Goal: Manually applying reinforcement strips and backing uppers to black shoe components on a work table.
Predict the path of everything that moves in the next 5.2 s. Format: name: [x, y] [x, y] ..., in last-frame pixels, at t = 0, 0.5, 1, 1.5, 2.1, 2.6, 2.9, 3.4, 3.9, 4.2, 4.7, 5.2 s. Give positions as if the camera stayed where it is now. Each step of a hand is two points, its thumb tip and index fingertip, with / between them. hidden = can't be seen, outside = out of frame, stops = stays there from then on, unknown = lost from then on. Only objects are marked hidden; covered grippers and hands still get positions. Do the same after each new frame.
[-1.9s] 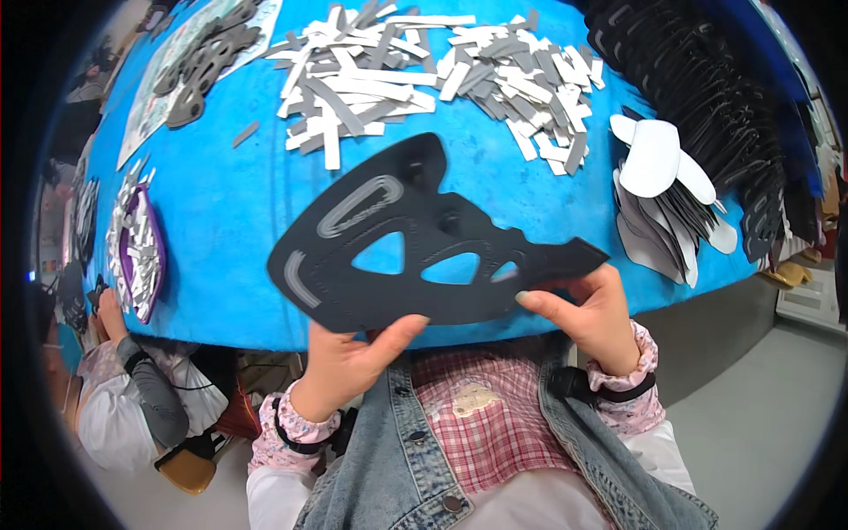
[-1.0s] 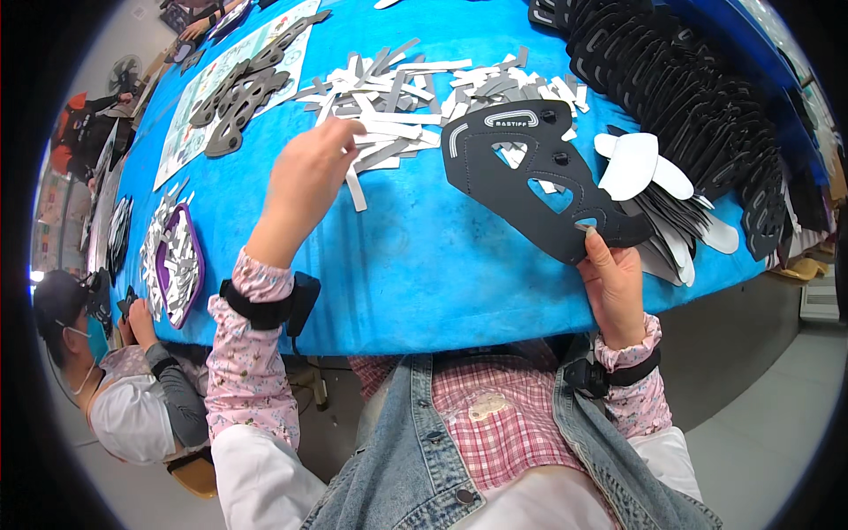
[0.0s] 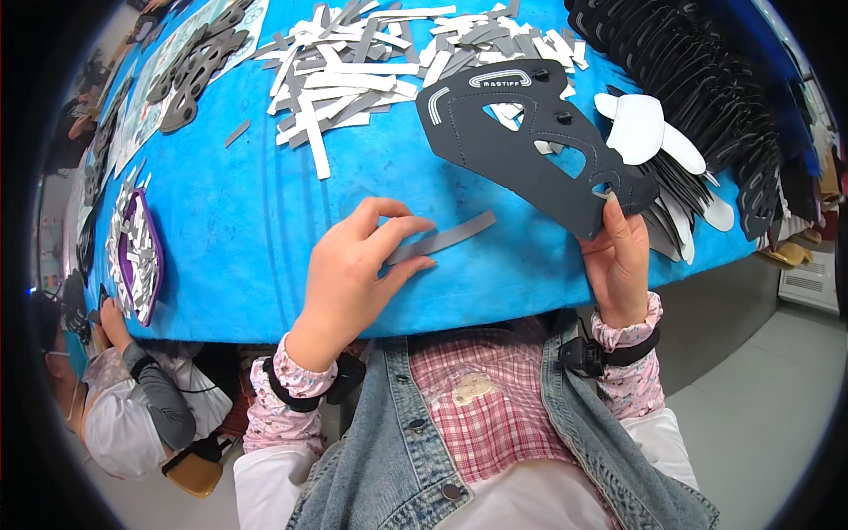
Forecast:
black shoe component with cutouts: [533, 143] [533, 145] [492, 199] [445, 235] [440, 231] [439, 233] [439, 232] [439, 234] [431, 217] [456, 342] [470, 387] [470, 391]
gray and white reinforcement strip: [444, 240] [451, 238] [456, 239] [461, 240] [461, 240] [461, 240] [461, 240] [461, 240] [462, 240] [490, 289] [514, 319] [507, 325]
left hand: [423, 257]/[422, 235] [408, 255]/[420, 234] [357, 287]/[343, 227] [352, 273]/[345, 282] [350, 268]/[344, 280] [354, 269]/[341, 284] [350, 268]/[343, 281] [357, 270]/[340, 283] [344, 277]/[312, 261] [364, 310]/[307, 301] [367, 331]/[313, 332] [360, 335]/[306, 343]
right hand: [617, 204]/[596, 174] [618, 206]/[598, 176] [592, 240]/[568, 218] [528, 243]/[547, 244] unknown

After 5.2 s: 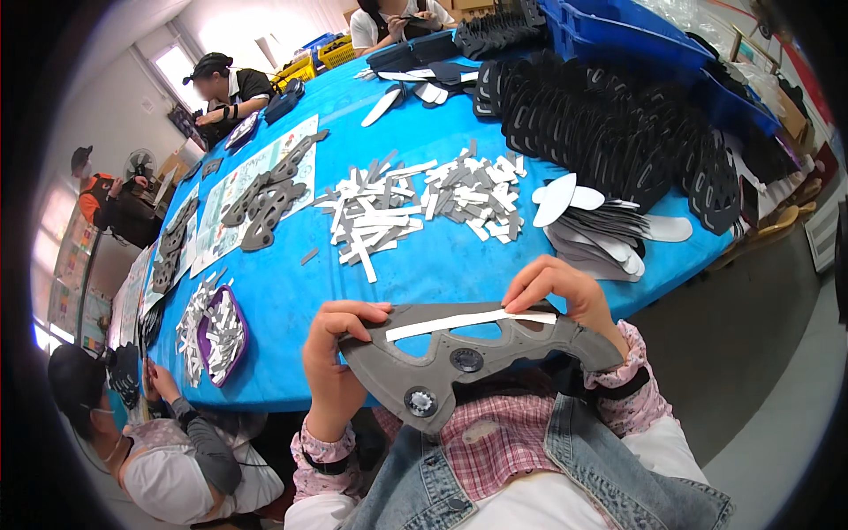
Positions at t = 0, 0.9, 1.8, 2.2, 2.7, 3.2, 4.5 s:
black shoe component with cutouts: [448, 347] [430, 284] [425, 287] [430, 311] [426, 285] stops
gray and white reinforcement strip: [469, 319] [456, 299] [446, 301] [436, 327] hidden hidden hidden
white and black oval backing piece: [554, 199] [554, 199] [554, 199] [553, 198] [435, 303] [437, 311] [440, 323]
left hand: [394, 341]/[364, 335] [391, 319]/[385, 306] [416, 355]/[417, 302] [411, 334]/[389, 299] [385, 316]/[382, 295] [389, 323]/[385, 309] [398, 345]/[392, 312]
right hand: [513, 336]/[515, 312] [499, 299]/[504, 289] [456, 357]/[451, 326] [559, 224]/[545, 211] [488, 288]/[493, 271] [500, 274]/[494, 292] [489, 320]/[506, 316]

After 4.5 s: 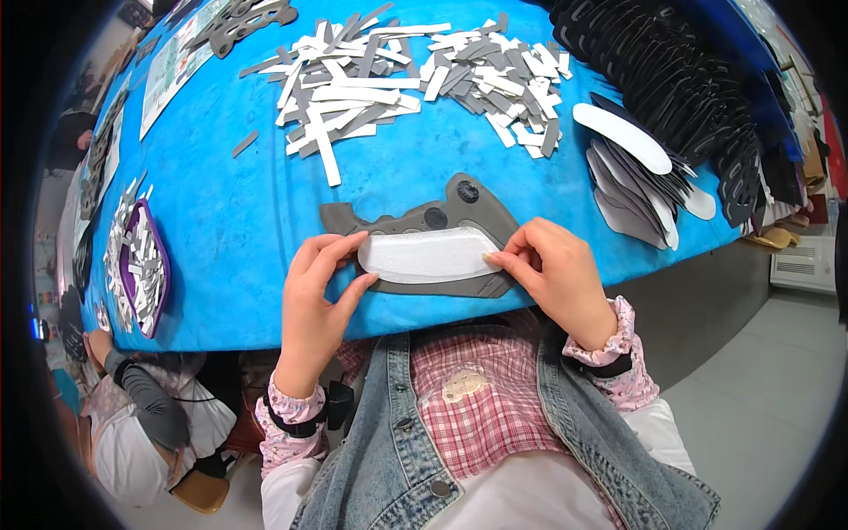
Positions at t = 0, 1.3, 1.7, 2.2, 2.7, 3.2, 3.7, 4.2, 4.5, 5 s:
black shoe component with cutouts: [431, 223] [431, 223] [474, 311] [723, 144] hidden hidden hidden hidden hidden hidden
white and black oval backing piece: [429, 254] [422, 252] [433, 326] hidden hidden hidden hidden hidden hidden hidden
white paper tissue: hidden hidden hidden hidden hidden hidden [456, 304] [463, 311] [461, 336] [469, 333]
left hand: [368, 280]/[362, 235] [405, 307]/[411, 255] [366, 352]/[350, 304] [364, 349]/[372, 323] [447, 318]/[455, 304] [434, 290]/[437, 270] [447, 298]/[447, 280] [441, 316]/[443, 307] [444, 310]/[443, 296] [465, 328]/[468, 317]
right hand: [497, 260]/[519, 258] [468, 302]/[465, 249] [476, 329]/[465, 298] [721, 176]/[730, 174] [454, 346]/[449, 337] [429, 310]/[426, 300] [465, 300]/[460, 292] [479, 320]/[484, 314] [486, 339]/[484, 333] [477, 342]/[482, 326]

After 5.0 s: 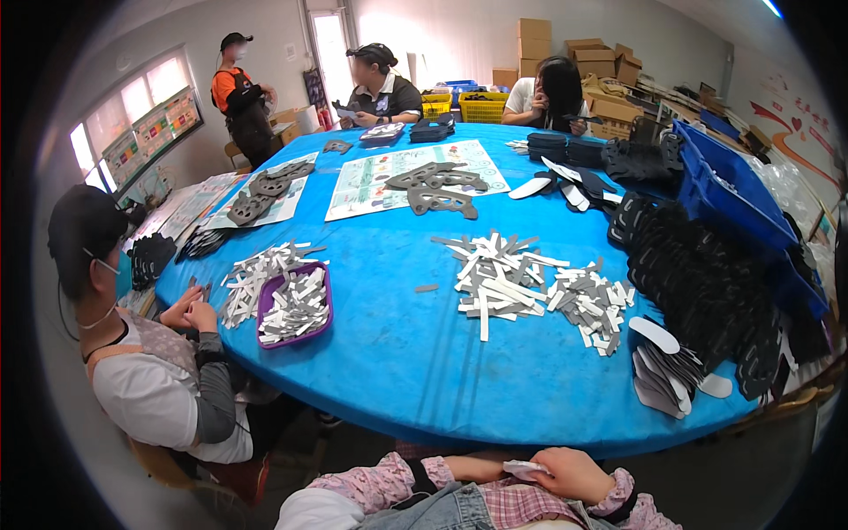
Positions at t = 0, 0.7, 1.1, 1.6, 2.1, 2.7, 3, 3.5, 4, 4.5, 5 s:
white paper tissue: [525, 469] [547, 375] [529, 362] [536, 375] [547, 375] [546, 382] [546, 406] [526, 408] [560, 487] hidden hidden
left hand: [518, 473]/[521, 469] [514, 475]/[526, 465] [501, 349]/[499, 319] [492, 369]/[506, 373] [512, 385]/[504, 317] [521, 398]/[522, 348] [519, 390]/[527, 364] [523, 396]/[520, 338] [503, 439]/[547, 363] outside outside
right hand: [530, 475]/[536, 467] [575, 412]/[574, 389] [564, 375]/[558, 354] [578, 366]/[559, 351] [554, 387]/[564, 348] [568, 370]/[565, 380] [586, 381]/[571, 390] [550, 402]/[554, 381] [638, 497]/[630, 464] outside outside

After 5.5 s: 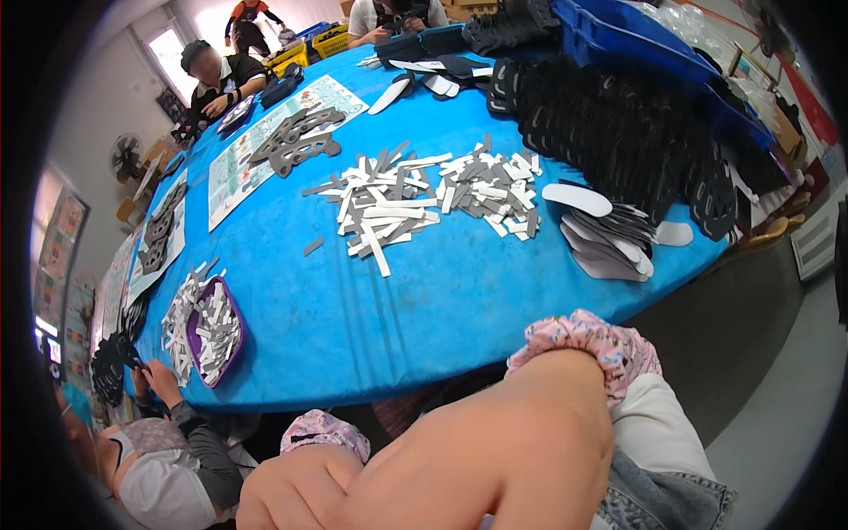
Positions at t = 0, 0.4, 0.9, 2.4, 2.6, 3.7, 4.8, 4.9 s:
right hand: outside outside outside [478, 239]/[440, 201] [474, 261]/[440, 210] [607, 384]/[527, 456] [544, 507]/outside outside

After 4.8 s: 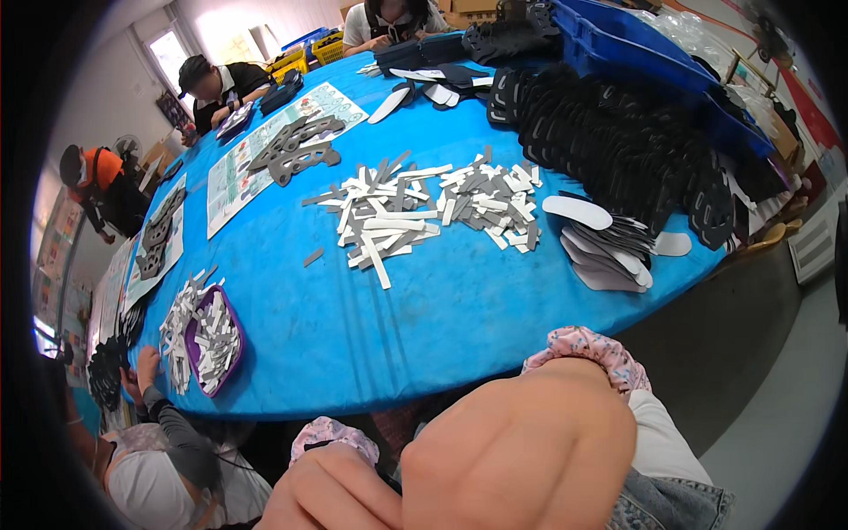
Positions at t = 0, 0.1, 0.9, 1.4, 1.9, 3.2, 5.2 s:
white paper tissue: hidden hidden [454, 513] [464, 517] [505, 524] [389, 318] [468, 518]
right hand: [546, 523]/outside outside [480, 519]/[544, 518] outside outside [414, 320]/[402, 298] outside

